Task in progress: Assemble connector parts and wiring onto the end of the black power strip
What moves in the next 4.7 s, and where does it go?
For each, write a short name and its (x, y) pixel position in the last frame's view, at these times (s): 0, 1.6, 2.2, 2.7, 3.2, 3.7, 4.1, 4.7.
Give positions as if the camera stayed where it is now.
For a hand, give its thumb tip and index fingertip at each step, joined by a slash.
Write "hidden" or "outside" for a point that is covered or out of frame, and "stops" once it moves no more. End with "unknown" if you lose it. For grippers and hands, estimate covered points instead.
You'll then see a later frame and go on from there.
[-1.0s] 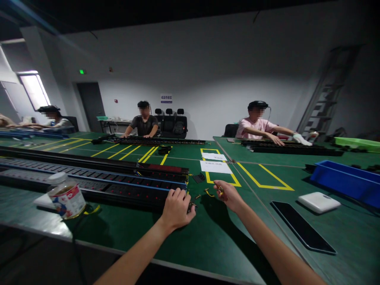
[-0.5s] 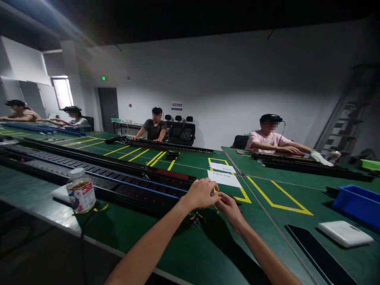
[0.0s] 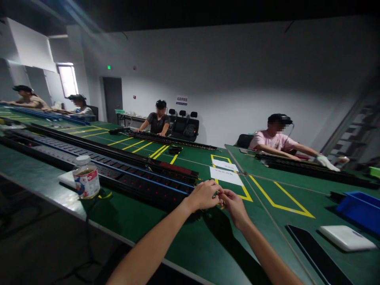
short yellow wire: (218, 195) (194, 168) (190, 171) (195, 176) (196, 177) (195, 172) hidden hidden
left hand: (217, 196)/(222, 193) (198, 172)/(197, 172) (192, 170)/(191, 171) (196, 171)/(194, 173) (197, 172)/(195, 174) (198, 175)/(198, 176) (197, 187)/(197, 187) (195, 189)/(194, 188)

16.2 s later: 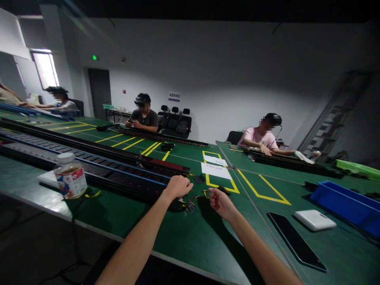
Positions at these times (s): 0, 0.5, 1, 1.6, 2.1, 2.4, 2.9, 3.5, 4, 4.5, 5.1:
right hand: (208, 189)/(211, 191) (209, 189)/(212, 191) (208, 189)/(212, 191) (208, 189)/(211, 191) (208, 189)/(211, 191) (209, 189)/(211, 191) (208, 189)/(211, 191) (208, 189)/(211, 191) (208, 189)/(211, 191) (214, 188)/(214, 186) (219, 196)/(219, 189)

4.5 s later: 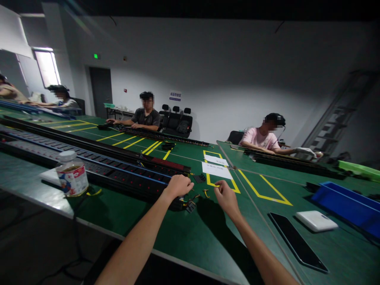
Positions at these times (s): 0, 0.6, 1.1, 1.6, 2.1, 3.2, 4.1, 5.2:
black connector with yellow lead: (208, 196) (208, 196) (208, 196) (212, 193) (209, 195) (210, 194) (194, 194) (194, 196)
right hand: (215, 188)/(215, 186) (220, 196)/(220, 189) (220, 196)/(219, 189) (226, 191)/(220, 187) (225, 197)/(227, 199) (225, 188)/(221, 185) (199, 193)/(195, 191) (196, 201)/(192, 196)

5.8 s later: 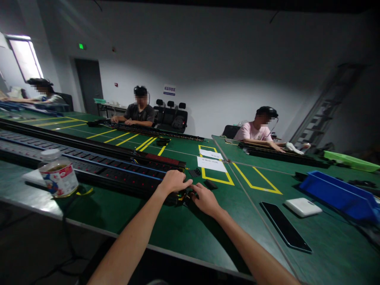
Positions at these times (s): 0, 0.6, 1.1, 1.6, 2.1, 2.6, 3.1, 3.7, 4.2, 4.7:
right hand: (193, 195)/(189, 190) (199, 190)/(193, 182) (201, 189)/(197, 189) (199, 190)/(195, 185) (196, 192)/(195, 188) stops

